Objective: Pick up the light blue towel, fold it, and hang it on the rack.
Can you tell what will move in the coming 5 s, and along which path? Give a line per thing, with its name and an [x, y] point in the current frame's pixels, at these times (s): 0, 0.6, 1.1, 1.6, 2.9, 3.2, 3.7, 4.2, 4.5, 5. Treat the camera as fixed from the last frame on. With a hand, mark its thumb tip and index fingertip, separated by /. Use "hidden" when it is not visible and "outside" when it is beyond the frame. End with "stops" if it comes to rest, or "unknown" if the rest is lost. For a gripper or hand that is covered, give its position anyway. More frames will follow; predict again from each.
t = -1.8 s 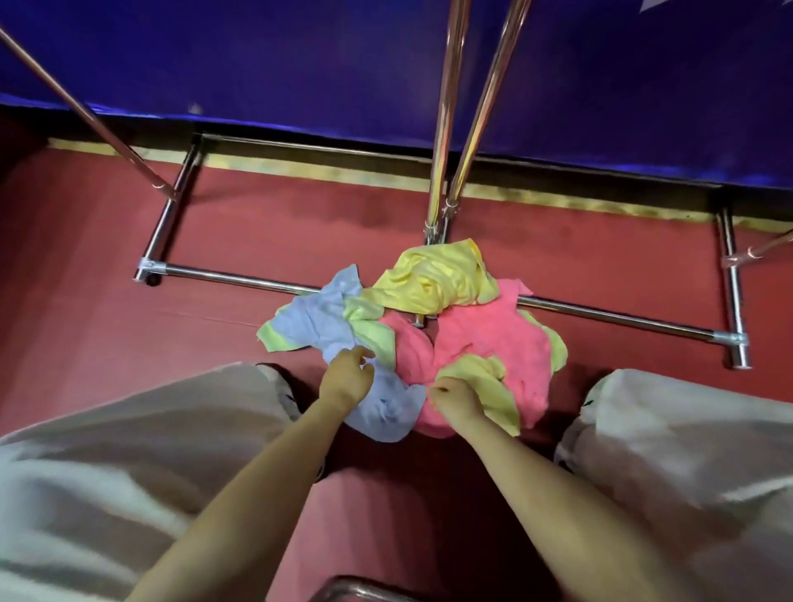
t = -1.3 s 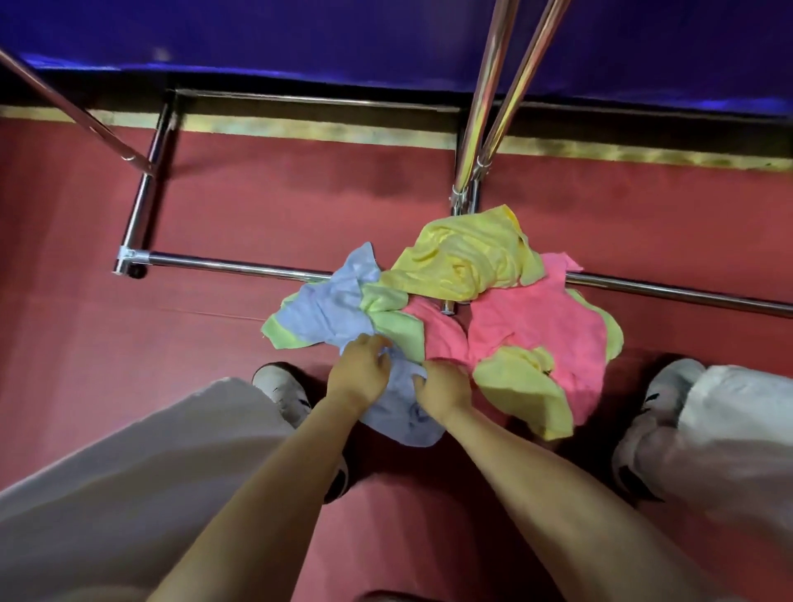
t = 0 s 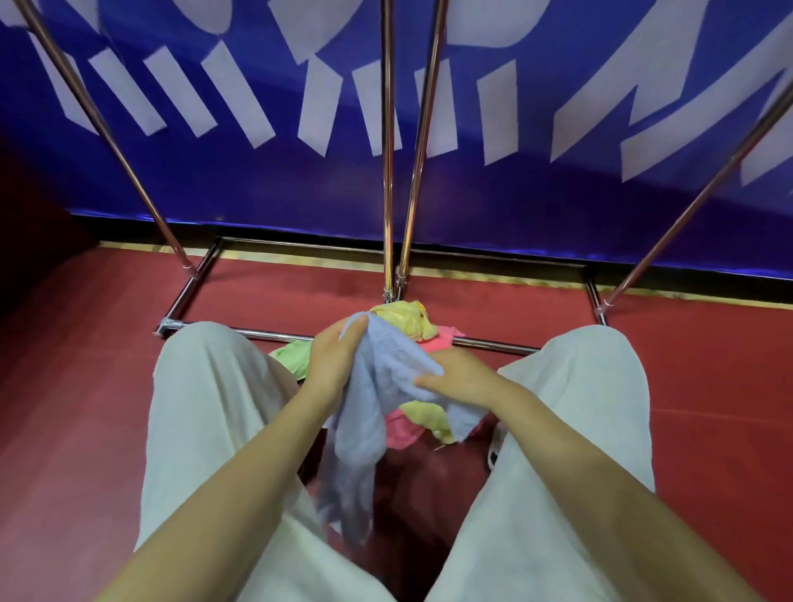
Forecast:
light blue towel: [375, 385] [389, 334] [414, 383] [414, 392] [418, 380] [407, 359] [393, 380] [407, 367] [399, 385] [379, 405]
left hand: [364, 318]/[377, 319] [331, 315]/[346, 316] [395, 369]/[404, 350] [420, 339]/[440, 331] [367, 346]/[371, 356] [384, 324]/[395, 325] [384, 331]/[365, 353] [346, 342]/[349, 347] [379, 337]/[389, 339] [379, 335]/[384, 336]
right hand: [411, 377]/[428, 384] [445, 310]/[439, 304] [444, 313]/[441, 311] [444, 328]/[430, 320] [493, 320]/[487, 314] [431, 334]/[423, 314] [427, 318]/[427, 329] [501, 318]/[498, 325] [418, 344]/[412, 322] [389, 352]/[403, 355]

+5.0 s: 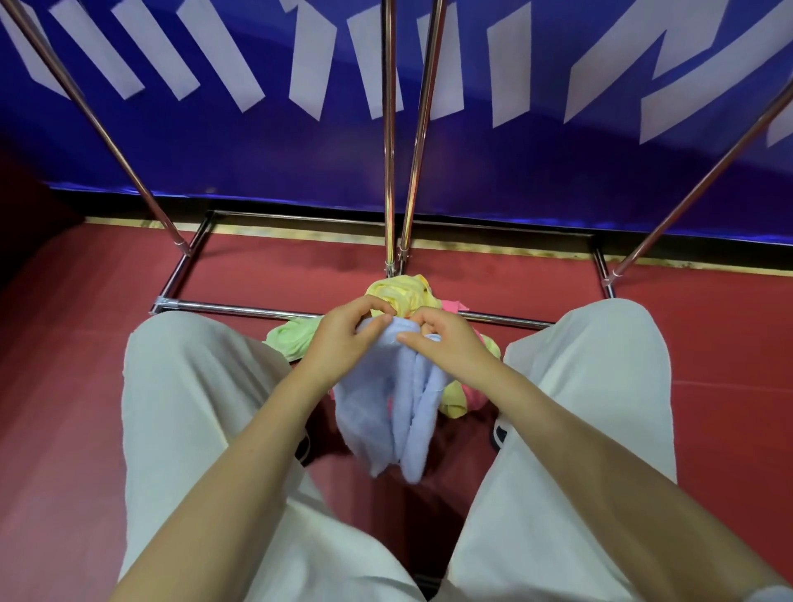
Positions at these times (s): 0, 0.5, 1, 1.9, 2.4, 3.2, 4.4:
light blue towel: [390, 391] [422, 355] [485, 375] [412, 359] [418, 336] [415, 336] [403, 359]
left hand: [388, 316]/[393, 317] [373, 328]/[366, 341] [397, 338]/[405, 320] [367, 334]/[359, 345] [335, 307]/[349, 301] [328, 303]/[339, 300] [388, 318]/[399, 314]
right hand: [398, 333]/[413, 336] [490, 298]/[494, 312] [457, 319]/[463, 335] [467, 304]/[467, 321] [491, 290]/[494, 309] [492, 286]/[488, 301] [386, 325]/[388, 321]

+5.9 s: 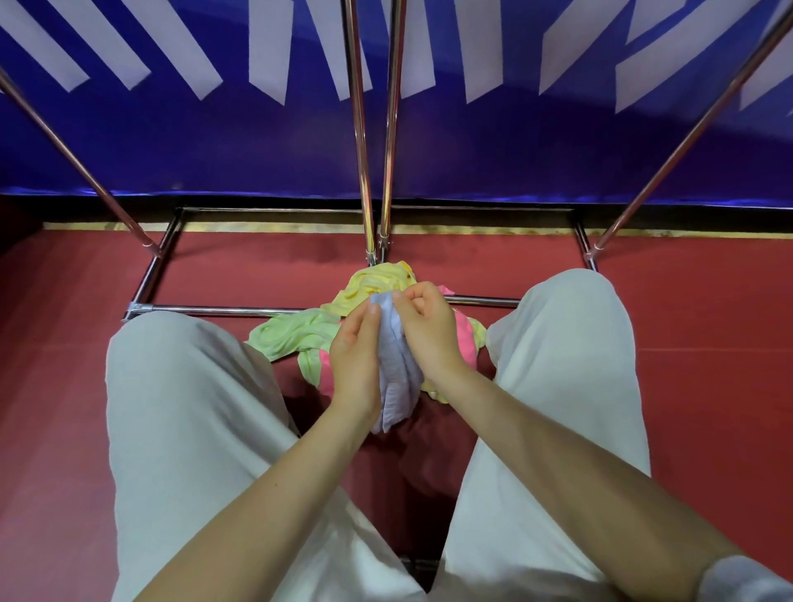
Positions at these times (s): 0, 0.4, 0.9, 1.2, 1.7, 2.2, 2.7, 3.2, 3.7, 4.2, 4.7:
light blue towel: [394, 360] [392, 370] [359, 351] [339, 369] [340, 345] [346, 358] [359, 331] [390, 342] [377, 343] [387, 358] [382, 343]
left hand: [375, 310]/[388, 308] [375, 313]/[383, 308] [284, 280]/[293, 282] [237, 284]/[245, 282] [239, 289]/[247, 288] [247, 294]/[254, 291] [225, 299]/[233, 295] [267, 301]/[276, 313] [287, 324]/[293, 322] [352, 303]/[365, 306] [354, 288]/[367, 289]
right hand: [397, 293]/[401, 302] [393, 303]/[396, 314] [393, 365]/[410, 375] [416, 381]/[433, 383] [442, 338]/[446, 341] [448, 341]/[457, 343] [463, 280]/[467, 275] [488, 258]/[486, 266] [450, 288]/[450, 293] [405, 293]/[391, 305] [385, 284]/[371, 276]

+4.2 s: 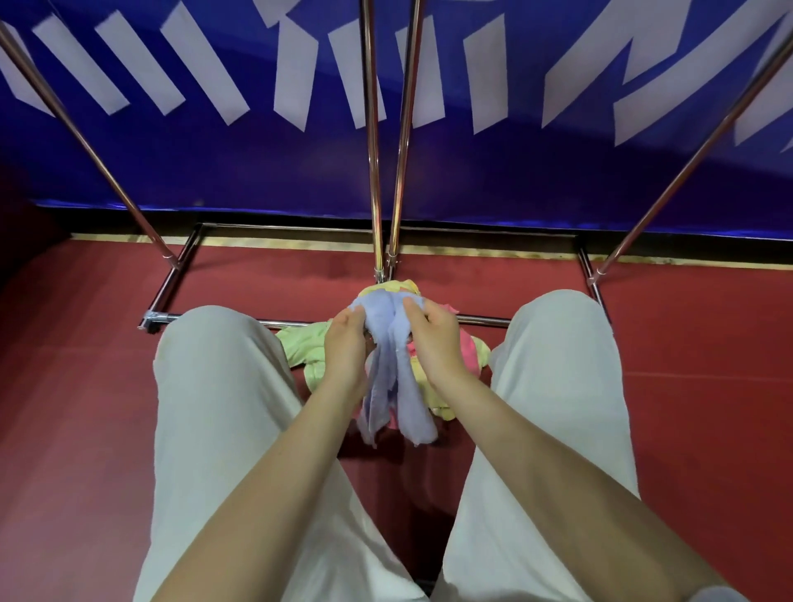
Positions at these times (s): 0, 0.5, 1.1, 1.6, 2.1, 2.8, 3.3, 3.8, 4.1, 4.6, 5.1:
light blue towel: [392, 366] [388, 352] [384, 372] [386, 363] [380, 371] [368, 360] [377, 348] [384, 344] [387, 353] [389, 355] [375, 358]
left hand: [361, 312]/[373, 316] [363, 299]/[375, 300] [365, 301]/[376, 303] [365, 311]/[381, 320] [359, 295]/[367, 312] [338, 298]/[344, 318] [358, 301]/[370, 301] [316, 289]/[328, 304] [323, 291]/[338, 298] [347, 299]/[363, 300] [346, 298]/[367, 301]
right hand: [411, 305]/[397, 316] [392, 296]/[379, 287] [391, 303]/[388, 305] [393, 301]/[391, 306] [386, 303]/[387, 307] [417, 333]/[413, 328] [430, 331]/[442, 342] [417, 298]/[429, 314] [430, 289]/[438, 303] [411, 297]/[422, 313] [378, 307]/[358, 296]

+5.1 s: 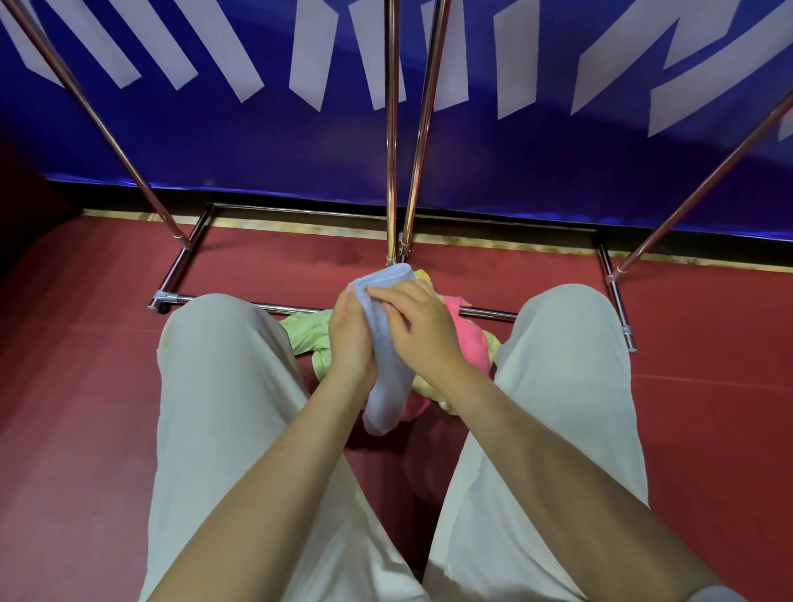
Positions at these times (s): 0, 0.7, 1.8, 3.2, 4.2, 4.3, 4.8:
light blue towel: [388, 354] [405, 362] [354, 329] [384, 248] outside outside outside
left hand: [360, 290]/[381, 294] [402, 295]/[413, 288] [301, 268]/[326, 264] [340, 163]/[368, 172] outside outside outside
right hand: [393, 301]/[373, 289] [418, 302]/[416, 302] [371, 395]/[370, 388] [404, 291]/[397, 292] outside outside outside

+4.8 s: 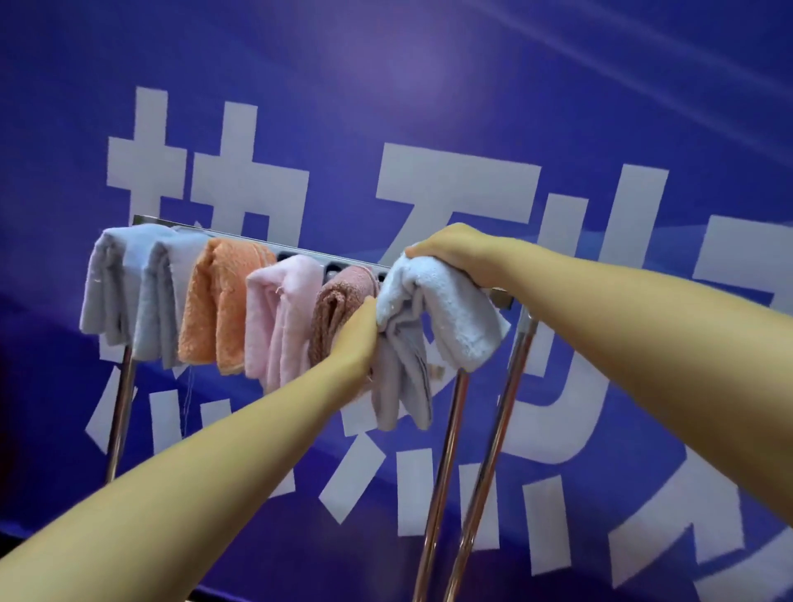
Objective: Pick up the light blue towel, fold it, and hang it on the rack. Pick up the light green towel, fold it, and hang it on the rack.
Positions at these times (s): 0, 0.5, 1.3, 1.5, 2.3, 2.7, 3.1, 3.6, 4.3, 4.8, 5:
light blue towel: [428, 317] [429, 308] [404, 345] [421, 344] hidden hidden hidden hidden hidden hidden hidden
left hand: [385, 300]/[407, 321] [374, 315]/[396, 319] [398, 287]/[407, 277] [396, 327]/[398, 297] outside outside outside outside outside outside outside
right hand: [407, 254]/[418, 265] [417, 284]/[427, 294] [412, 307]/[414, 293] [435, 381]/[450, 363] outside outside outside outside outside outside outside

